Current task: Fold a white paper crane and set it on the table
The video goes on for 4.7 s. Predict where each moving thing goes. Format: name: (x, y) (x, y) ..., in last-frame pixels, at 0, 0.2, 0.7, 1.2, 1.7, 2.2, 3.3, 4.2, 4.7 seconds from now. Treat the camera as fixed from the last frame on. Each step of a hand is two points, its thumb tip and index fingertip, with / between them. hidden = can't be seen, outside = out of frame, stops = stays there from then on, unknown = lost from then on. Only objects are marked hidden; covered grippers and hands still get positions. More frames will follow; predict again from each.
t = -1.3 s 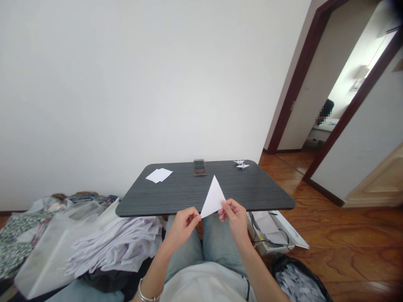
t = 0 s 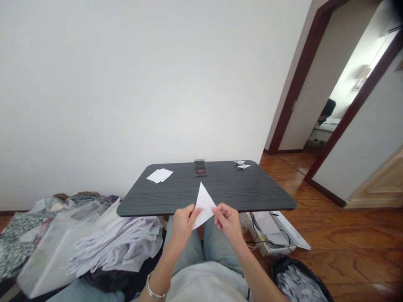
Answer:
white origami paper sheet: (203, 206) (204, 206) (200, 213) (199, 213) (198, 214) (196, 215) (202, 208) (205, 205) (207, 203)
left hand: (200, 208)/(191, 221) (194, 207)/(189, 222) (200, 204)/(196, 213) (190, 201)/(191, 212) (194, 198)/(193, 203) (186, 196)/(187, 206) (199, 207)/(194, 216) (199, 209)/(196, 217) (198, 211)/(196, 220)
right hand: (213, 207)/(216, 219) (214, 207)/(218, 218) (209, 210)/(214, 222) (209, 211)/(214, 223) (207, 212)/(212, 223) (206, 212)/(211, 224) (211, 209)/(216, 220) (213, 206)/(218, 218) (216, 205)/(219, 216)

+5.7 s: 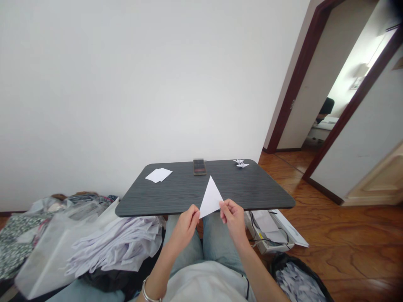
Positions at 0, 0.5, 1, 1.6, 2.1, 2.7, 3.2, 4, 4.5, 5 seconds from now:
white origami paper sheet: (211, 198) (212, 198) (206, 202) (200, 210) (198, 212) (197, 215) (197, 216) (201, 205) (205, 199) (206, 200)
left hand: (199, 212)/(199, 221) (199, 212)/(196, 223) (198, 208)/(195, 218) (196, 202)/(196, 209) (193, 201)/(191, 209) (190, 199)/(190, 206) (190, 198)/(189, 205) (187, 196)/(184, 199) (202, 204)/(191, 198) (209, 209)/(199, 200)
right hand: (220, 201)/(223, 214) (220, 201)/(224, 213) (214, 205)/(218, 217) (209, 209)/(214, 220) (208, 210)/(213, 221) (205, 212)/(211, 221) (207, 212)/(212, 221) (204, 214)/(207, 221) (210, 208)/(212, 213) (208, 210)/(209, 213)

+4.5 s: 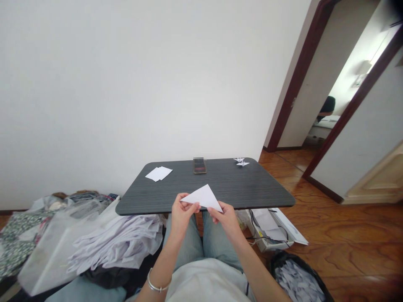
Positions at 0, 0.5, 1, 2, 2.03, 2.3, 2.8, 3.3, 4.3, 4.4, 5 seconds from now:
white origami paper sheet: (204, 198) (205, 199) (200, 197) (196, 194) (196, 194) (193, 196) (195, 196) (197, 195) (199, 194) (200, 193) (194, 198)
left hand: (201, 203)/(191, 197) (208, 208)/(199, 199) (202, 206)/(193, 197) (198, 202)/(190, 196) (199, 203)/(192, 197) (205, 206)/(201, 201) (194, 203)/(185, 195) (182, 201)/(173, 191) (174, 197)/(173, 192) (178, 198)/(176, 191) (186, 201)/(184, 195)

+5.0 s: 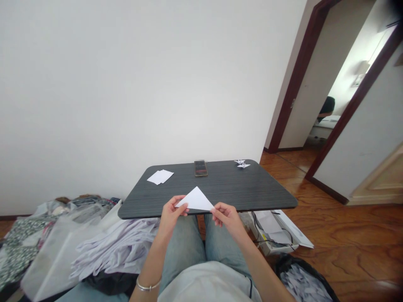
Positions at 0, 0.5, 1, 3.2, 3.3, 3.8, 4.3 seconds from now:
white origami paper sheet: (196, 200) (197, 201) (198, 199) (204, 207) (204, 210) (201, 215) (201, 211)
left hand: (189, 204)/(187, 197) (190, 204)/(188, 195) (189, 203)/(188, 197) (192, 205)/(197, 200) (189, 205)/(196, 201) (188, 211)/(191, 211) (188, 210)/(190, 210)
right hand: (211, 209)/(213, 215) (213, 207)/(210, 199) (214, 205)/(211, 200) (214, 206)/(213, 203) (213, 207)/(212, 204) (211, 209)/(210, 209) (211, 213)/(205, 206)

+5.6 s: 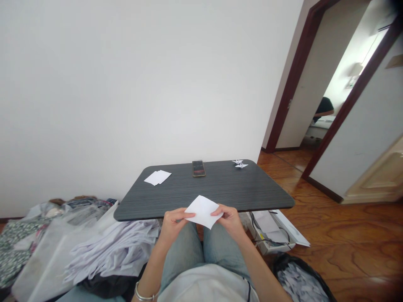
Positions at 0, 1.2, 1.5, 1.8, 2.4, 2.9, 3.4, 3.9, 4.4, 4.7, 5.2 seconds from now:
white origami paper sheet: (203, 211) (204, 209) (203, 208) (203, 209) (201, 213) (200, 215) stops
left hand: (190, 216)/(196, 215) (201, 215)/(201, 211) (201, 213)/(199, 210) (200, 212)/(196, 201) (201, 216)/(198, 203) (202, 215)/(198, 201) (199, 214)/(193, 205) (199, 214)/(194, 208) stops
right hand: (213, 218)/(212, 217) (211, 212)/(215, 217) (210, 211)/(213, 216) (210, 211)/(214, 204) (207, 214)/(209, 214) (207, 214)/(209, 212) (210, 211)/(209, 210) (213, 207)/(212, 209) (213, 207)/(212, 210) stops

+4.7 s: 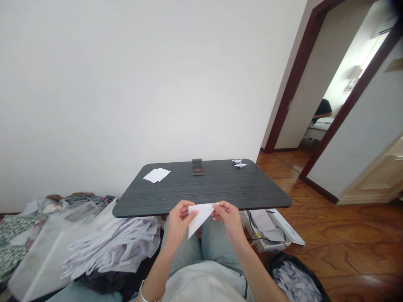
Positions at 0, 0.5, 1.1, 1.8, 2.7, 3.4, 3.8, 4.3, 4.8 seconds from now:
right hand: (213, 204)/(213, 208) (215, 203)/(214, 208) (212, 206)/(212, 210) (216, 203)/(216, 208) (219, 202)/(218, 207) (222, 199)/(220, 205) (219, 201)/(217, 206) (219, 201)/(217, 207) (212, 205)/(212, 211)

